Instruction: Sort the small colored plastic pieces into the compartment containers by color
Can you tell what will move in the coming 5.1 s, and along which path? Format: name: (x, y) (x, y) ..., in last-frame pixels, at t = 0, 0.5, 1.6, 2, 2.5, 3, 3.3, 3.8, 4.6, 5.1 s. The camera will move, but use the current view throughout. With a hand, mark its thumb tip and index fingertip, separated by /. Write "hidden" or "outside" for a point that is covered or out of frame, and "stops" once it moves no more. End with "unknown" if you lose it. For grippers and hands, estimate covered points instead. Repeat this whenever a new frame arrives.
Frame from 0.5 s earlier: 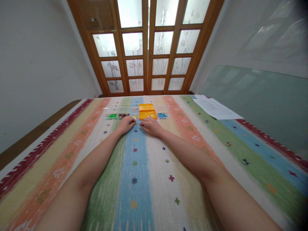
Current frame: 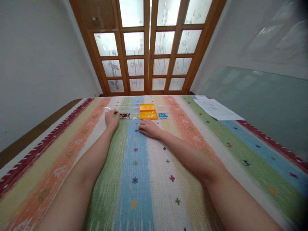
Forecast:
left hand: (118, 113)/(119, 114) (112, 113)/(112, 114) (141, 126)/(142, 127) (138, 124)/(139, 125) (121, 115)/(122, 115) (110, 115)/(111, 115) (109, 115)/(108, 115) (127, 117)/(128, 117) (143, 124)/(143, 125) (139, 121)/(139, 122)
right hand: (139, 131)/(139, 131) (147, 120)/(146, 120) (151, 117)/(148, 117) (148, 122)/(145, 123) (147, 124)/(147, 125) (145, 124)/(146, 125) (146, 125)/(145, 125) (147, 126)/(146, 127) (146, 124)/(146, 125) (146, 122)/(147, 123)

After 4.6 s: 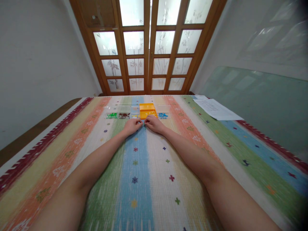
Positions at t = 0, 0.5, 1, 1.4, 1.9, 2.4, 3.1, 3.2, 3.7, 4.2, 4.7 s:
left hand: (143, 124)/(143, 125) (139, 121)/(139, 122) (112, 112)/(112, 113) (112, 113)/(111, 114) (136, 120)/(137, 121) (143, 127)/(144, 126) (131, 119)/(132, 120) (125, 116)/(125, 117) (114, 113)/(114, 114) (139, 123)/(139, 122) (143, 127)/(144, 127)
right hand: (146, 124)/(145, 124) (146, 122)/(147, 123) (152, 124)/(152, 125) (151, 127)/(150, 127) (146, 125)/(146, 126) stops

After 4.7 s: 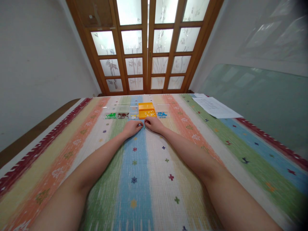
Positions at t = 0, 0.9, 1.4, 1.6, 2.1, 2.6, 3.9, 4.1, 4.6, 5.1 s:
left hand: (142, 127)/(143, 126) (115, 113)/(115, 113) (117, 113)/(118, 114) (133, 119)/(133, 119) (142, 127)/(142, 126) (130, 118)/(130, 118) (111, 114)/(110, 115) (113, 114)/(113, 115) (135, 120)/(135, 120) (139, 124)/(140, 118)
right hand: (146, 123)/(145, 124) (146, 128)/(145, 128) (144, 127)/(145, 127) (146, 123)/(145, 124) (146, 123)/(146, 124) (147, 123)/(146, 124) (147, 122)/(146, 123) (152, 114)/(151, 113) (159, 110)/(159, 107) (161, 113)/(160, 113)

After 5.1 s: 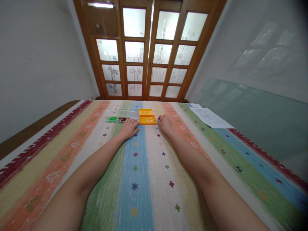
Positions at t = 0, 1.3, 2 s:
right hand: (160, 120)/(159, 120) (155, 114)/(153, 111) (150, 127)/(147, 123)

